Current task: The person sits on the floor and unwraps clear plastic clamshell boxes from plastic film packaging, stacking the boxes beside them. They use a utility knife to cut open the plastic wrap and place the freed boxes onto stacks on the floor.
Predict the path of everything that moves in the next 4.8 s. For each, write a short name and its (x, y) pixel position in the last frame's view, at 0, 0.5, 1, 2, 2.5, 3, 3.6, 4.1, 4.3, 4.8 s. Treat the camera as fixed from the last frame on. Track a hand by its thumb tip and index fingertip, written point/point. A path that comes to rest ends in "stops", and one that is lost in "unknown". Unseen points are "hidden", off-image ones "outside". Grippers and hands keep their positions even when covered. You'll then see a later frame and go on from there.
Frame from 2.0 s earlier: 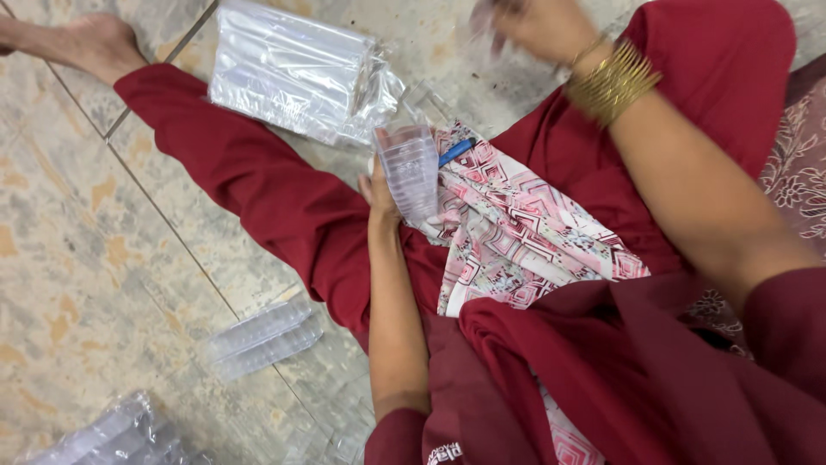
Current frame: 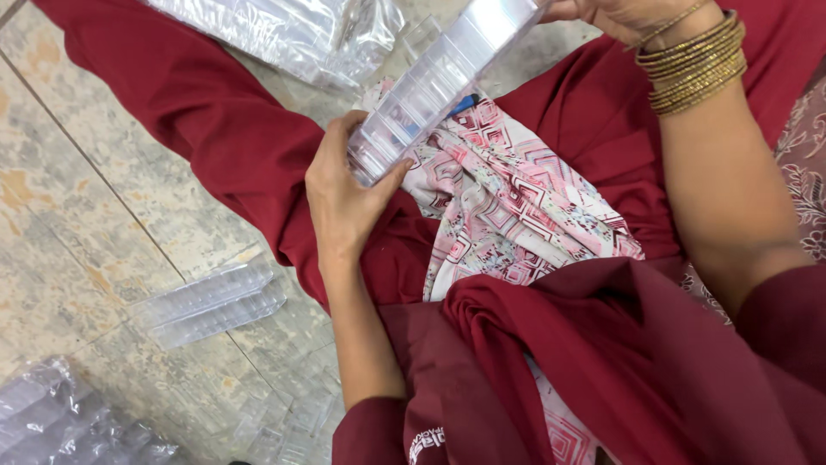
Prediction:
long stack of clear plastic boxes: (441, 85) (426, 104) (416, 114) (414, 115) (409, 110) (409, 103) (427, 88) (431, 75) (431, 76) (448, 45)
left hand: (403, 163)/(360, 118) (400, 176)/(322, 135) (305, 182)/(275, 137) (256, 221)/(292, 147) (361, 165)/(327, 141) (377, 165)/(341, 137) (407, 150)/(375, 120) (416, 138)/(380, 110) (420, 134)/(380, 103) (417, 135)/(387, 103)

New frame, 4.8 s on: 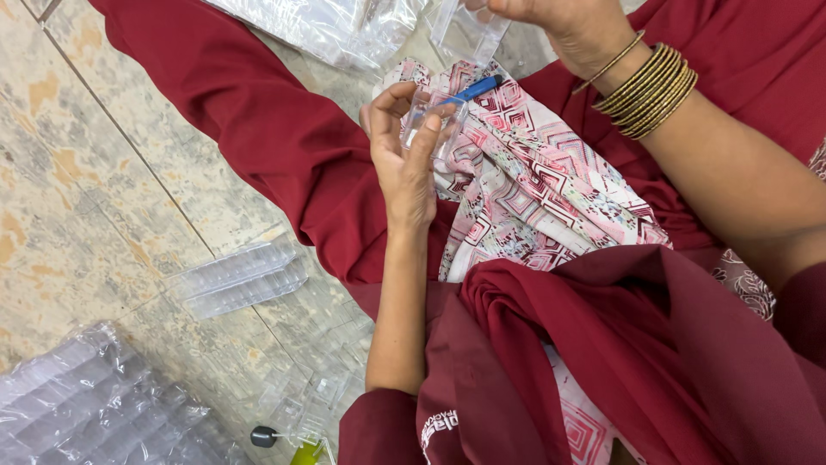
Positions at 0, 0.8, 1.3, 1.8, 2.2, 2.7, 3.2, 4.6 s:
long stack of clear plastic boxes: (471, 23) (462, 44) (444, 53) (426, 63) (411, 71) (418, 83) (418, 81) (485, 69)
small clear plastic box: (435, 125) (435, 137) (287, 245) hidden hidden hidden hidden hidden
left hand: (436, 118)/(407, 84) (434, 121)/(407, 95) (307, 239)/(271, 224) (333, 375)/(311, 351) (435, 130)/(377, 60) (451, 98)/(432, 68) (451, 90)/(428, 60) (504, 115)/(464, 45)
right hand: (500, 4)/outside (479, 53)/(488, 36) unknown

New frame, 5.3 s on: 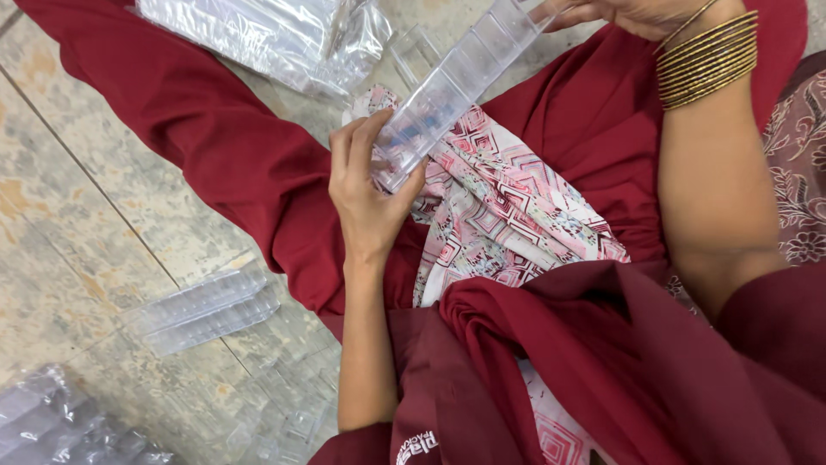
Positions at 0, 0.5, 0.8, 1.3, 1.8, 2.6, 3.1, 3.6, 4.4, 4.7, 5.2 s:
long stack of clear plastic boxes: (461, 85) (423, 107) (419, 110) (403, 137) (382, 200) (254, 347) (230, 317) (214, 333) stops
blue utility knife: (410, 130) (410, 130) (410, 130) (410, 130) (410, 130) (410, 130) (428, 123) (414, 134) stops
left hand: (419, 165)/(385, 117) (378, 176)/(316, 143) (291, 185)/(316, 161) (337, 219)/(305, 180) (359, 283)/(292, 261) (282, 335)/(277, 338) (241, 312)/(257, 305) (235, 281)/(180, 313) (355, 86)/(329, 48) (358, 65)/(340, 41) (340, 59)/(324, 49)

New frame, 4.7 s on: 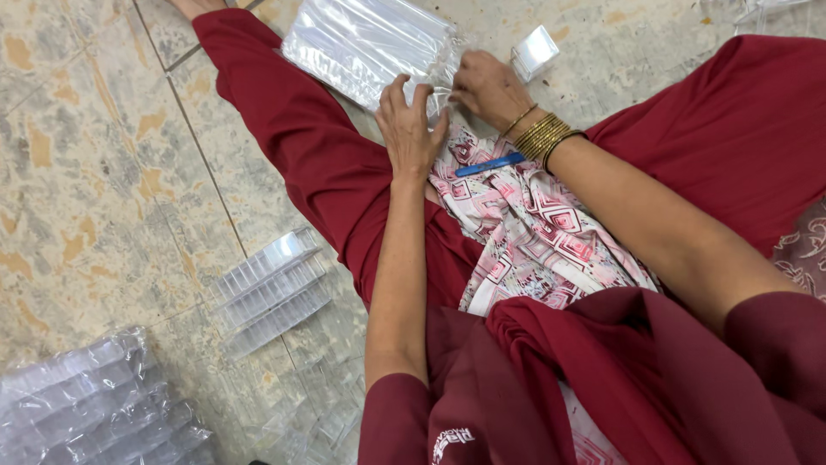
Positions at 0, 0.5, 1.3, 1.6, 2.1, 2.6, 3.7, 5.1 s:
clear plastic bag: hidden hidden (529, 191) (498, 197) (472, 173) (486, 149) (489, 146) (446, 229)
left hand: (439, 110)/(427, 90) (424, 105)/(412, 96) (423, 97)/(408, 97) (414, 111)/(393, 98) (423, 117)/(418, 109) (420, 129)/(391, 119) (434, 146)/(435, 160) (391, 207)/(407, 229)
right hand: (451, 98)/(457, 88) (446, 106)/(452, 100) (564, 96)/(555, 102) (468, 151)/(449, 118) (414, 104)/(380, 65) (503, 113)/(498, 79) (501, 115)/(506, 69) (413, 179)/(424, 183)

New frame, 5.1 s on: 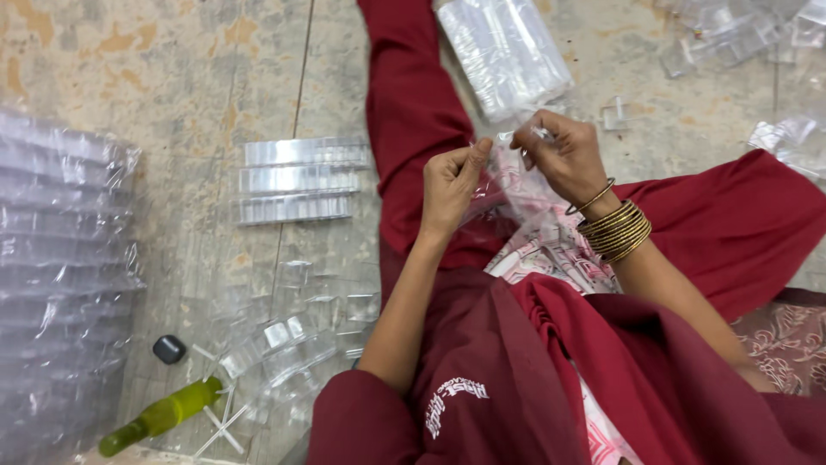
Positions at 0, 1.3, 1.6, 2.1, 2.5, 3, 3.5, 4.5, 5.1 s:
long stack of clear plastic boxes: (302, 152) (302, 152) (302, 152) (302, 152) (302, 152) (302, 152) (302, 152) (324, 154) (491, 162)
clear plastic bag: (516, 187) (531, 214) (533, 212) (515, 210) (535, 208) (554, 194) (512, 200) (346, 179) (458, 215)
left hand: (489, 143)/(481, 173) (493, 174)/(480, 191) (484, 168)/(479, 186) (477, 169)/(484, 176) (476, 159)/(476, 190) (508, 168)/(495, 181) (463, 173)/(449, 201) (260, 146)/(255, 130) (414, 134)/(428, 91)
right hand: (517, 132)/(518, 143) (512, 144)/(507, 159) (499, 162)/(506, 149) (482, 180)/(473, 179) (477, 178)/(476, 190) (540, 150)/(566, 104) (499, 158)/(493, 159) (376, 177)/(366, 130) (526, 224)/(513, 199)

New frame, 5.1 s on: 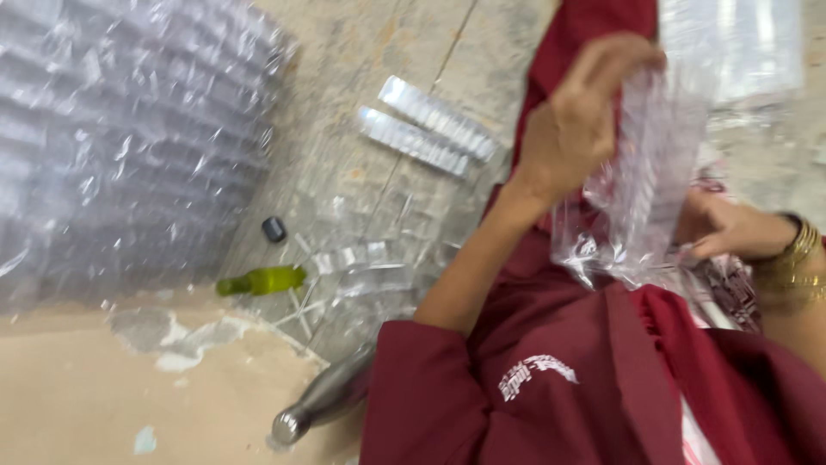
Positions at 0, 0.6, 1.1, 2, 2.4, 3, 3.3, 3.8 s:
long stack of clear plastic boxes: (658, 161) outside (810, 201) (726, 217) (682, 238) (688, 187) (680, 188) (657, 193)
clear plastic bag: (607, 207) (624, 81) (652, 89) (622, 134) (640, 120) (655, 63) (648, 80) (612, 127)
left hand: (593, 104)/(640, 58) outside (701, 181)/(719, 176) (647, 198)/(702, 155) (650, 170)/(731, 121) (692, 252)/(767, 251) (690, 252)/(728, 255) (650, 228)/(674, 221)
right hand: (658, 242)/(651, 209) outside (711, 250)/(731, 204) (678, 276)/(703, 220) (701, 313)/(733, 244) (668, 267)/(741, 187) (666, 263)/(721, 188) (654, 267)/(730, 180)

